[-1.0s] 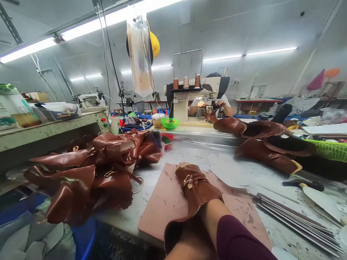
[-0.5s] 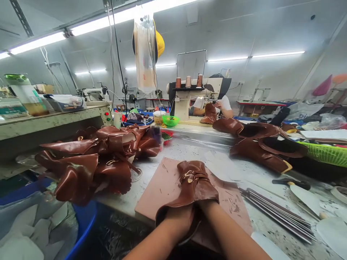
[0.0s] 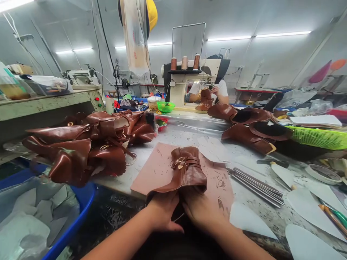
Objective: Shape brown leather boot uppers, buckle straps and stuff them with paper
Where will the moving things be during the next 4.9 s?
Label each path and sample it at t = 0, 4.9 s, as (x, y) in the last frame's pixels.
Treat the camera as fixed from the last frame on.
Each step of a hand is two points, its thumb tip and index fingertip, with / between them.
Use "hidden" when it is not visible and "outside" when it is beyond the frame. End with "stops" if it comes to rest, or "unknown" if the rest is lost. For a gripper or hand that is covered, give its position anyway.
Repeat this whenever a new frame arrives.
brown leather boot upper with gold buckles: (185, 173) (187, 185)
right hand: (183, 202)/(177, 188) (197, 174)/(198, 172)

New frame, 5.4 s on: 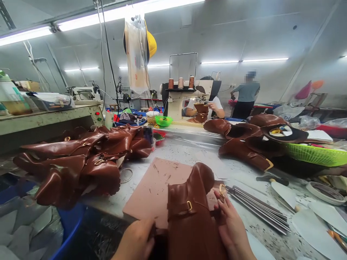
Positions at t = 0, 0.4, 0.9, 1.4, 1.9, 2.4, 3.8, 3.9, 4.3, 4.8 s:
brown leather boot upper with gold buckles: (191, 217) (193, 217) (187, 205) (189, 204) (188, 203) (188, 206) (192, 213) stops
left hand: (147, 235)/(156, 232) (137, 241)/(148, 244) (184, 225)/(186, 223) (185, 220)/(182, 229) (180, 225)/(188, 223) (190, 234)/(194, 226) (181, 244)/(184, 241) (180, 240)/(183, 245) (178, 236)/(184, 244) (186, 254)/outside
right hand: (217, 199)/(220, 192) (218, 204)/(216, 195) (201, 212)/(194, 204) (200, 216)/(194, 198) (199, 222)/(193, 202) (203, 229)/(200, 233) (192, 227)/(191, 220) (192, 227)/(189, 225) (193, 238)/(196, 245) (191, 230)/(185, 229)

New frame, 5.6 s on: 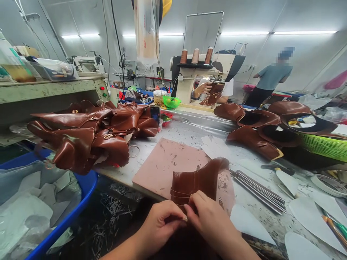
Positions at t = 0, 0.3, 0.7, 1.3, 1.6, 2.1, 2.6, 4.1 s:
left hand: (184, 220)/(187, 224) (182, 215)/(182, 225) (183, 211)/(183, 220) (182, 210)/(182, 217) (180, 211)/(184, 217) (183, 211)/(187, 217) (184, 212)/(187, 214) (183, 210)/(187, 202)
right hand: (189, 204)/(191, 210) (189, 202)/(189, 211) (189, 208)/(185, 208) (192, 206)/(187, 210) (189, 207)/(191, 211) (191, 210)/(192, 212) (194, 206)/(193, 211) (195, 193)/(196, 201)

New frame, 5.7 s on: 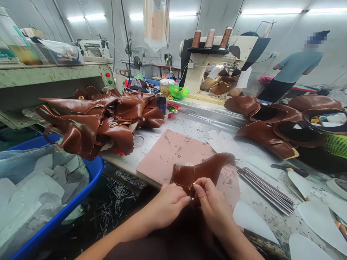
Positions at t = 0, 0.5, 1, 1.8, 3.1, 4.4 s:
left hand: (190, 197)/(193, 210) (191, 199)/(195, 204) (189, 191)/(190, 196) (187, 188)/(186, 190) (190, 198)/(195, 202) (184, 196)/(188, 193)
right hand: (195, 185)/(193, 188) (192, 189)/(192, 188) (195, 195)/(191, 197) (192, 198)/(187, 194) (193, 183)/(190, 189) (193, 187)/(187, 188)

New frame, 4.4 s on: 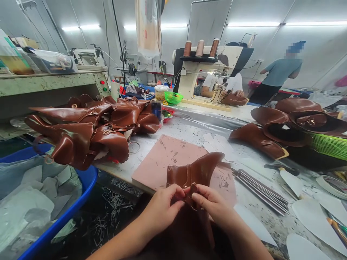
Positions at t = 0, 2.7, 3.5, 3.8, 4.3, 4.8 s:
brown leather boot upper with gold buckles: (190, 179) (173, 158) (177, 157) (176, 156) (177, 153) (177, 158)
right hand: (189, 194)/(183, 195) (197, 163)/(188, 151) (203, 160)/(197, 151) (269, 214)/(258, 207) (252, 219)/(240, 194) (240, 146)/(242, 146)

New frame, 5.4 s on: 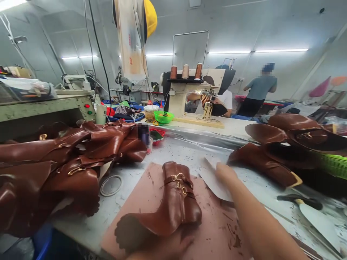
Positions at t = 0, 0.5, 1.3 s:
white paper piece: (215, 181) outside outside
left hand: (195, 240)/(195, 222) (193, 244)/(197, 220) (193, 247)/(198, 214)
right hand: (215, 169)/(217, 168) (264, 240)/(260, 220) outside

